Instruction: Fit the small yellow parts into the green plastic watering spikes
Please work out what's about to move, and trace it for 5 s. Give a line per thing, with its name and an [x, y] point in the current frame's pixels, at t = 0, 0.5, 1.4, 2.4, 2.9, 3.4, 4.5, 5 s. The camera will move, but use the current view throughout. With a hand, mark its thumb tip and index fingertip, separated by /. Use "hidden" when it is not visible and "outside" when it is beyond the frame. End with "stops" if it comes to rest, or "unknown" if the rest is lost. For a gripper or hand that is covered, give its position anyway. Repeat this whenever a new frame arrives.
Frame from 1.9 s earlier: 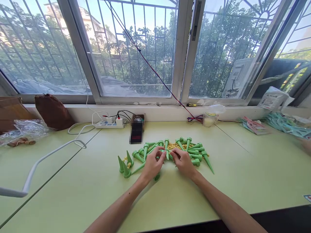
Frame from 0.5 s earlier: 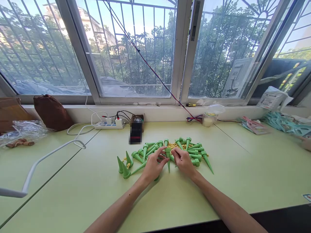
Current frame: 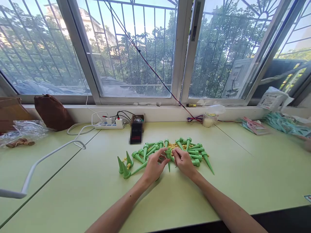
left hand: [169, 159]/[169, 151] [169, 159]/[170, 154] [170, 159]/[169, 151] [169, 160]/[171, 151] [167, 155]/[173, 150] [168, 154]/[173, 152] [168, 158]/[162, 141] [170, 159]/[169, 150]

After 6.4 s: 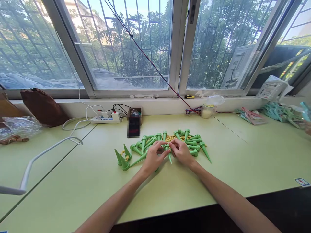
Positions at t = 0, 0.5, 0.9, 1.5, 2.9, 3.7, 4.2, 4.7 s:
left hand: [170, 150]/[169, 145] [171, 151]/[166, 143] [172, 151]/[166, 143] [172, 154]/[168, 144] [174, 156]/[172, 146] [173, 156]/[173, 150] [173, 157]/[172, 155] [174, 158]/[171, 160]
right hand: [168, 143]/[171, 148] [169, 141]/[172, 147] [169, 142]/[172, 147] [168, 143]/[170, 148] [167, 146]/[173, 151] [169, 146]/[170, 147] [169, 147]/[169, 148] [171, 149]/[170, 150]

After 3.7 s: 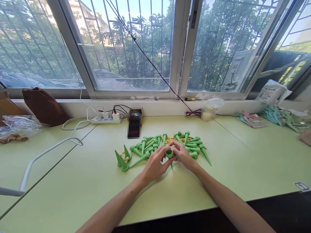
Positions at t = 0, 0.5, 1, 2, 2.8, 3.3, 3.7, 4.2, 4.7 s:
green plastic watering spike: [170, 156] [170, 156] [172, 157] [172, 158] [166, 153] [167, 154] [167, 154] [166, 149] [165, 145]
left hand: [173, 158]/[173, 152] [174, 159]/[172, 157] [175, 160]/[172, 161] [175, 161]/[173, 161] [170, 151]/[166, 151] [171, 152]/[169, 153] [171, 153]/[170, 153] [168, 151]/[168, 145] [163, 144]/[160, 151]

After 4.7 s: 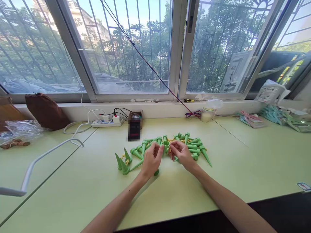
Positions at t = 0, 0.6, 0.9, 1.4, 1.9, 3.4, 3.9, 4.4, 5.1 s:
green plastic watering spike: [166, 147] [164, 152] [165, 153] [166, 152] [166, 151] [166, 151] [166, 151] stops
left hand: [164, 146]/[161, 153] [164, 144]/[165, 157] [165, 147]/[165, 159] [168, 151]/[164, 158] [168, 152]/[166, 157] [163, 146]/[162, 156] [165, 146]/[161, 156] [166, 147]/[163, 158] [166, 149]/[163, 153]

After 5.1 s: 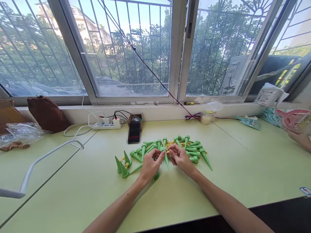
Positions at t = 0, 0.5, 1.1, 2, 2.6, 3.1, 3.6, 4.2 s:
left hand: [166, 152]/[163, 156] [166, 153]/[163, 155] [166, 156]/[168, 156] [163, 147]/[167, 164] [170, 156]/[167, 162] [171, 159]/[172, 156] [165, 157]/[172, 150] [164, 150]/[164, 152]

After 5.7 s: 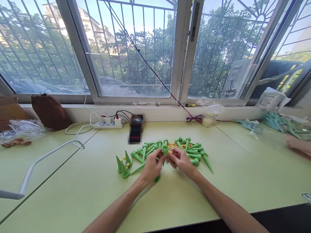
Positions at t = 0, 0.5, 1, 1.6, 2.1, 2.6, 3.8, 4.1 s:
right hand: [168, 152]/[170, 156] [167, 155]/[171, 161] [166, 157]/[171, 163] [167, 157]/[172, 164] [170, 157]/[171, 162] [166, 157]/[169, 164] [166, 154]/[171, 162] [170, 151]/[169, 160]

